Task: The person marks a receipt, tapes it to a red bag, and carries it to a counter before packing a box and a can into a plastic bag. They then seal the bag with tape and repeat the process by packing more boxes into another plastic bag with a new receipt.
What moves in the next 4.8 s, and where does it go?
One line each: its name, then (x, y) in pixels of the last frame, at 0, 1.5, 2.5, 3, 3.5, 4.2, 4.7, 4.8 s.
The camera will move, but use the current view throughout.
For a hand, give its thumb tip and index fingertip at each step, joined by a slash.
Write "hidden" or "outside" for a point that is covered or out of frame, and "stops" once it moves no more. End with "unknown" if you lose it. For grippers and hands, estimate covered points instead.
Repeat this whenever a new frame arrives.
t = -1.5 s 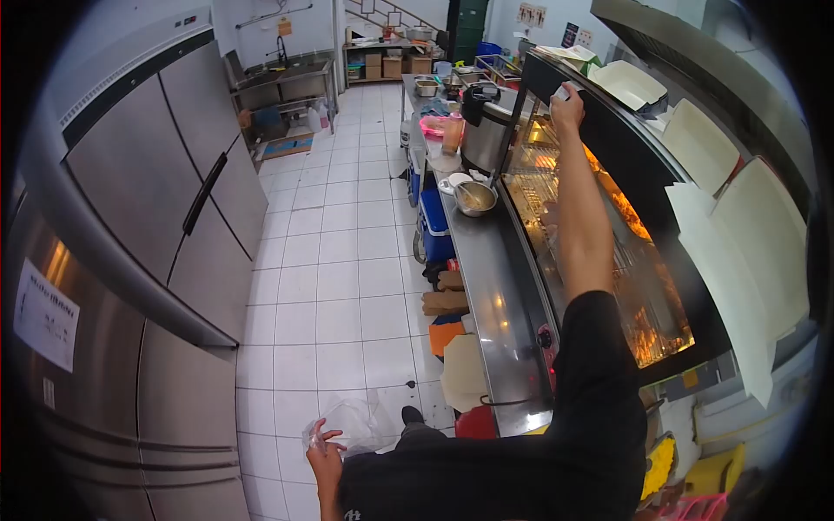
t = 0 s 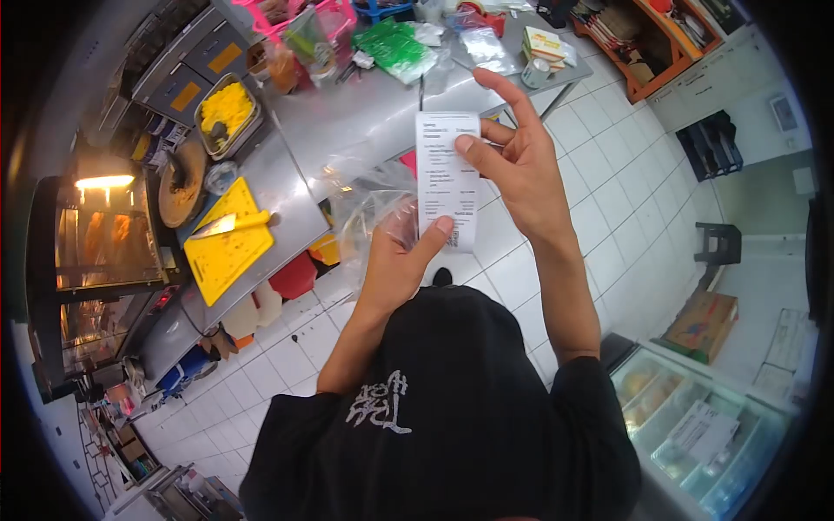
large clear plastic bag: (369, 212) (505, 66) (496, 55) (510, 8) (484, 39) (476, 45) stops
white printed receipt: (447, 180) (522, 67) (477, 51) stops
white and yellow food box: (545, 43) (542, 34) (544, 38) outside (456, 64) (463, 34) stops
white and yellow food box: (545, 56) (545, 56) (545, 56) (545, 56) (545, 56) (545, 56) (528, 18) outside
left hand: (445, 213)/(446, 197) (553, 25)/(530, 19) (504, 31)/(492, 44) outside (452, 1)/(448, 5) (458, 24)/(437, 23) (438, 21)/(422, 37) (441, 12)/(427, 33)
right hand: (462, 138)/(476, 75) (545, 52)/(522, 24) (507, 29)/(496, 22) outside (466, 77)/(436, 63) outside (535, 33)/(514, 6) outside

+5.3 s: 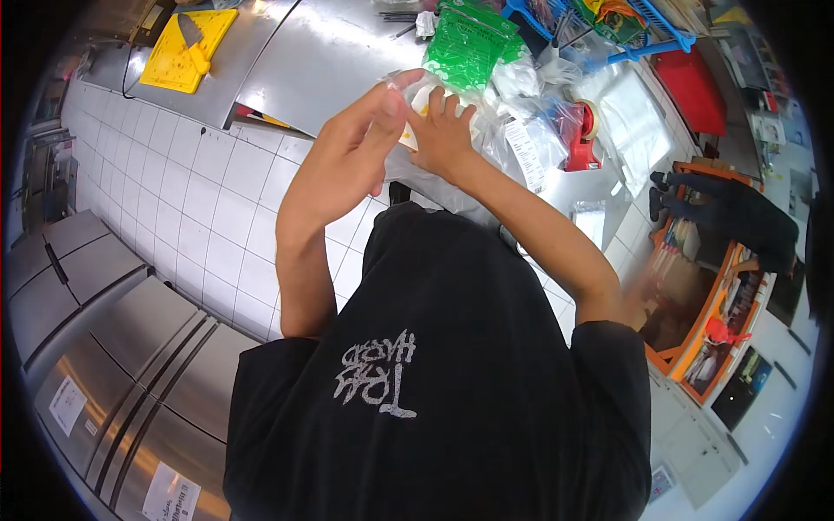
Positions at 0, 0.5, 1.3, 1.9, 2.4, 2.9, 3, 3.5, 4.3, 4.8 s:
white and yellow food box: (420, 120) (431, 140) (445, 149) stops
small clear plastic bag: hidden hidden hidden hidden hidden hidden hidden hidden (590, 255) (646, 282)
left hand: (396, 85)/(411, 80) (423, 113)/(425, 77) (387, 105)/(373, 87) (619, 257)/(620, 247) (575, 260)/(601, 246) (576, 263)/(602, 242) (577, 267)/(602, 243) (574, 263)/(598, 244) (570, 261)/(601, 238) (643, 241)/(632, 256)
right hand: (413, 150)/(402, 99) (420, 164)/(428, 109) (549, 192)/(559, 191) (588, 260)/(590, 251) (589, 259)/(594, 252) (591, 260)/(594, 255) (590, 258)/(592, 252) (609, 260)/(609, 256) (591, 256)/(595, 256) (668, 284)/(648, 284)

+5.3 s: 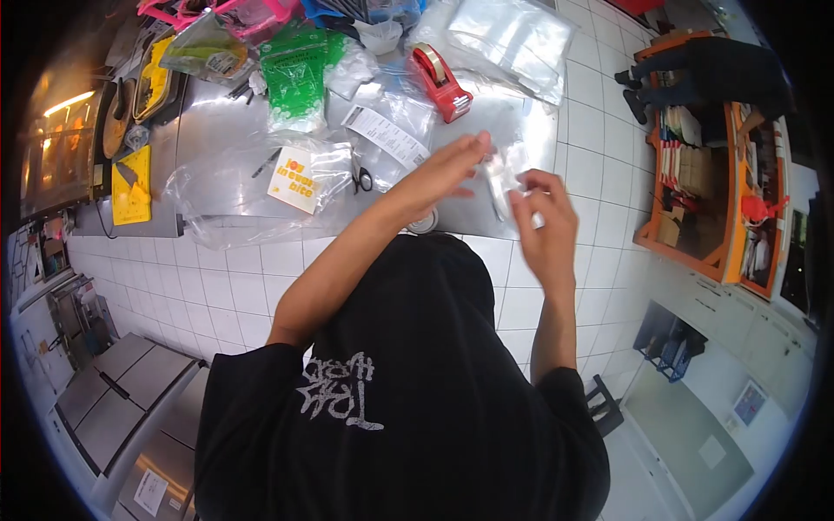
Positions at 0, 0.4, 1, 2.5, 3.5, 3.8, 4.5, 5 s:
small clear plastic bag: (506, 182) (446, 218) (472, 173) (444, 203) (467, 224) (450, 215) (479, 192) (464, 182)
left hand: (490, 139)/(487, 146) (470, 175)/(486, 170) (464, 154)/(451, 122) (428, 197)/(440, 161) (470, 201)/(484, 190) (466, 185)/(459, 181) (442, 192)/(470, 161) (426, 153)/(435, 128)
right hand: (509, 193)/(520, 199) (510, 170)/(506, 160) (505, 151)/(502, 166) (470, 187)/(480, 190) (497, 207)/(512, 211) (472, 199)/(486, 188) (514, 196)/(520, 216) (510, 188)/(519, 189)

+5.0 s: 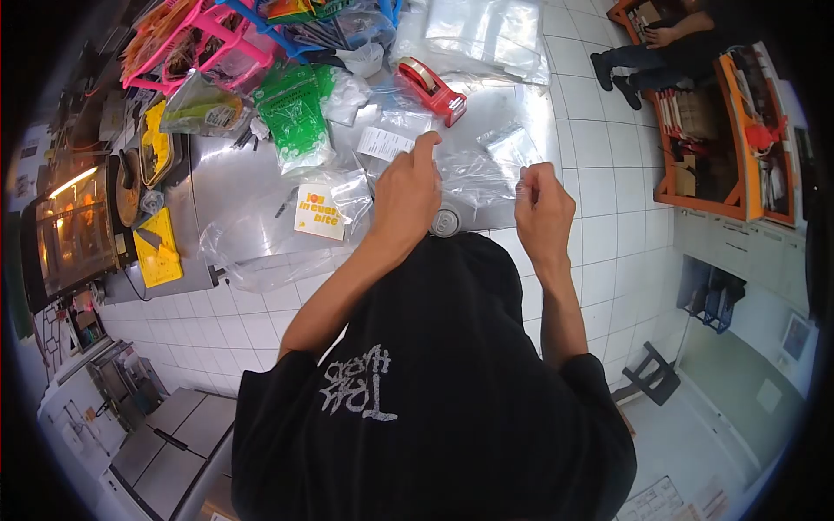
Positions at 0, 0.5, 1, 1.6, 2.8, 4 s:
silver drink can: (447, 220) (447, 220) (447, 220) (447, 220) (499, 184) (462, 210)
small clear plastic bag: (476, 180) (496, 189) (490, 200) (522, 177) (485, 200) (466, 197)
left hand: (434, 160)/(436, 135) (495, 170)/(496, 162) (542, 246)/(547, 237) (496, 171)/(494, 149) (472, 158)/(479, 151) (475, 182)/(477, 143)
right hand: (519, 175)/(527, 174) (512, 189)/(500, 181) (469, 205)/(470, 163) (467, 243)/(462, 212) (501, 171)/(508, 162) (526, 203)/(523, 196)

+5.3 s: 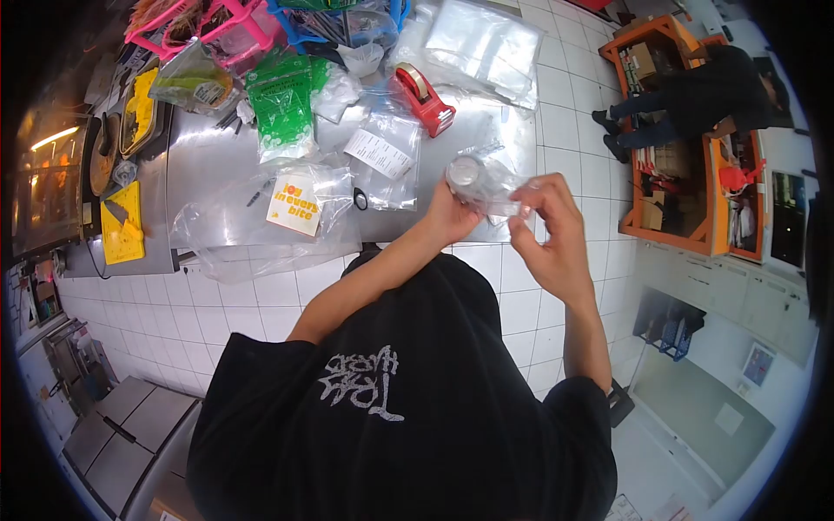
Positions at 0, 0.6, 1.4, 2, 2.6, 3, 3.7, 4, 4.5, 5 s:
silver drink can: (465, 176) (434, 151) (462, 200) (462, 200) (462, 200) (462, 200) (462, 200) (462, 200) (462, 200) hidden
small clear plastic bag: (485, 185) (440, 194) (476, 204) (499, 202) (480, 203) (478, 208) (455, 203) (455, 203) (455, 203) hidden
left hand: (458, 161)/(482, 162) (416, 143)/(432, 138) (446, 186)/(422, 169) (493, 211)/(485, 203) (490, 204)/(482, 184) (485, 205)/(472, 204) (462, 225)/(454, 204) (219, 241)/(173, 236) (191, 259)/(182, 237) (172, 259)/(170, 229)
right hand: (515, 219)/(525, 207) (449, 276)/(455, 268) (495, 227)/(499, 217) (519, 190)/(503, 182) (496, 205)/(492, 202) (486, 204)/(483, 210) (527, 202)/(530, 182) (337, 255)/(309, 251) (298, 208)/(289, 197) (280, 151)/(276, 148)

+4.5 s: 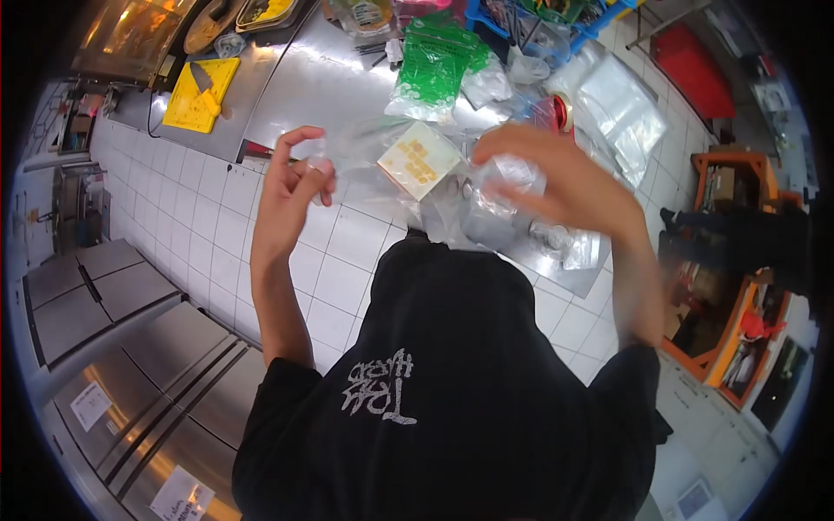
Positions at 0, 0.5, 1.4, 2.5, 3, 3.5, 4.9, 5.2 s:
large clear plastic bag: (404, 176) (405, 180) (445, 210) (379, 160) (404, 192) (416, 196) (395, 178) (414, 188)
thin clear plastic glove: hidden hidden (457, 49) (401, 137) (401, 137) (401, 137) hidden hidden
thin clear plastic glove: hidden hidden hidden hidden (411, 99) (409, 86) (386, 155) hidden
left hand: (322, 158)/(318, 131) (290, 146)/(296, 115) (408, 103)/(407, 92) (314, 157)/(314, 152) (322, 146)/(325, 135) (408, 107)/(405, 89) (325, 149)/(331, 110) (345, 174)/(366, 122)
right hand: (497, 178)/(488, 163) (417, 106)/(414, 100) (495, 13)/(488, 5) (404, 148)/(376, 148) (414, 108)/(418, 101) (419, 77)/(428, 73) (425, 176)/(404, 157) (387, 166)/(379, 159)

